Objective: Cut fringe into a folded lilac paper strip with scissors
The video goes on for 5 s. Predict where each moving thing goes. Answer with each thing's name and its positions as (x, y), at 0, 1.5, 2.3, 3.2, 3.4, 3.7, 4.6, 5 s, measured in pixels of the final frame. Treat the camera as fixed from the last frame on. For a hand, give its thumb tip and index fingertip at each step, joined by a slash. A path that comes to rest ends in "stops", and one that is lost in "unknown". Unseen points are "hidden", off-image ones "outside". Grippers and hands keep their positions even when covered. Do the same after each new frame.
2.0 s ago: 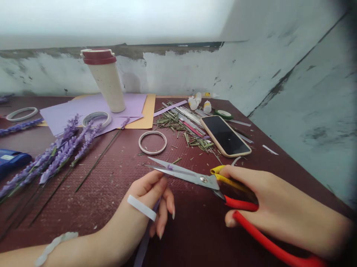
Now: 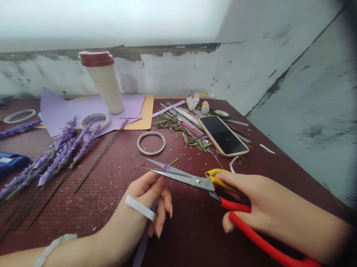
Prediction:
scissors with red and yellow handles: (211, 185) (212, 184) (212, 186) (212, 185) (210, 186) (209, 188) (208, 187) (222, 165)
left hand: (180, 177)/(168, 203) (181, 175)/(168, 201) (185, 176)/(170, 205) (182, 175)/(167, 190) (183, 177)/(168, 197) (184, 178)/(172, 206) (182, 177)/(170, 207) (179, 171)/(173, 183)
right hand: (216, 216)/(223, 206) (220, 241)/(222, 201) (221, 230)/(221, 207) (220, 222)/(213, 195) (220, 223)/(216, 198) (216, 228)/(219, 205) (213, 227)/(219, 202) (220, 190)/(221, 176)

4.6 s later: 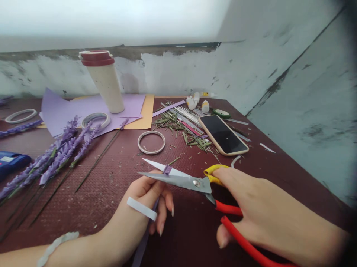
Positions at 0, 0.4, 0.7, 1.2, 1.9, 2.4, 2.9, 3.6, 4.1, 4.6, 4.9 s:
scissors with red and yellow handles: (208, 186) (222, 164) (206, 173) (208, 173) (208, 173) (208, 173) (208, 173) (204, 173) (212, 169) (235, 173) (230, 187)
folded lilac paper strip: (155, 207) (152, 206) (153, 208) (150, 218) (160, 228) (169, 221) (167, 222) (155, 203) (153, 198) (150, 201) (151, 201)
left hand: (182, 176)/(170, 206) (179, 169)/(173, 181) (181, 172)/(174, 183) (186, 175)/(174, 183) (195, 185)/(182, 204) (174, 178)/(197, 200) (194, 190)/(188, 205) (187, 168)/(176, 179) (182, 165)/(172, 174) (179, 167)/(169, 173) (181, 167)/(169, 176)
right hand: (213, 225)/(219, 201) (220, 189)/(220, 175) (215, 190)/(208, 168) (166, 160)/(180, 179) (167, 183)/(185, 189) (169, 176)/(191, 188) (171, 176)/(190, 185) (209, 194)/(208, 175) (221, 185)/(215, 170) (239, 184)/(247, 184) (231, 205)/(238, 200)

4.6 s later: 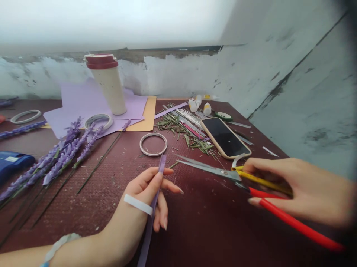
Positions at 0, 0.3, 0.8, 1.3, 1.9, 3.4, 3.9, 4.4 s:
scissors with red and yellow handles: (238, 177) (233, 191) (213, 187) (212, 187) (212, 188) (209, 183) (215, 184) (212, 186)
left hand: (182, 170)/(172, 176) (185, 170)/(172, 179) (186, 169)/(175, 189) (188, 171)/(176, 193) (189, 173)/(178, 194) (190, 176)/(176, 192) (188, 176)/(176, 194) (190, 173)/(178, 192)
right hand: (242, 188)/(250, 188) (235, 209)/(242, 204) (214, 210)/(219, 205) (214, 209)/(224, 203) (214, 209)/(212, 196) (228, 222)/(207, 191) (234, 225)/(216, 198) (224, 217)/(212, 199)

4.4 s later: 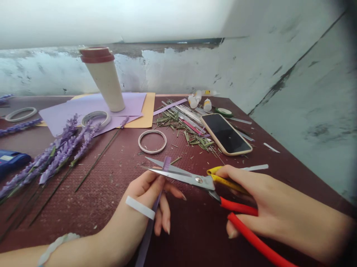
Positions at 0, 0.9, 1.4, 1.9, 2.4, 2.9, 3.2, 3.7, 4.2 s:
left hand: (189, 171)/(177, 191) (186, 175)/(176, 192) (185, 171)/(175, 190) (185, 170)/(178, 193) (184, 172)/(178, 193) (185, 169)/(176, 193) (184, 174)/(178, 196) (180, 176)/(179, 196) (185, 169)/(171, 182)
right hand: (224, 215)/(211, 196) (233, 222)/(214, 195) (229, 216)/(208, 184) (224, 220)/(211, 197) (223, 227)/(212, 198) (229, 240)/(210, 194) (222, 234)/(212, 198) (216, 213)/(214, 198) unknown

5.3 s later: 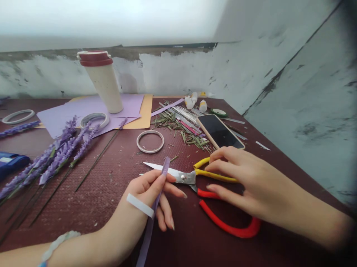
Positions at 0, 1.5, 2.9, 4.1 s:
scissors with red and yellow handles: (195, 178) (197, 183) (195, 178) (219, 165)
folded lilac paper strip: (154, 206) (160, 219) (154, 207) (150, 201)
left hand: (185, 171)/(175, 183) (186, 178)/(192, 194) (180, 176)/(175, 178) (166, 166)/(168, 172)
right hand: (209, 179)/(202, 175) (174, 167)/(189, 179) (211, 202)/(206, 179) (226, 181)/(222, 179)

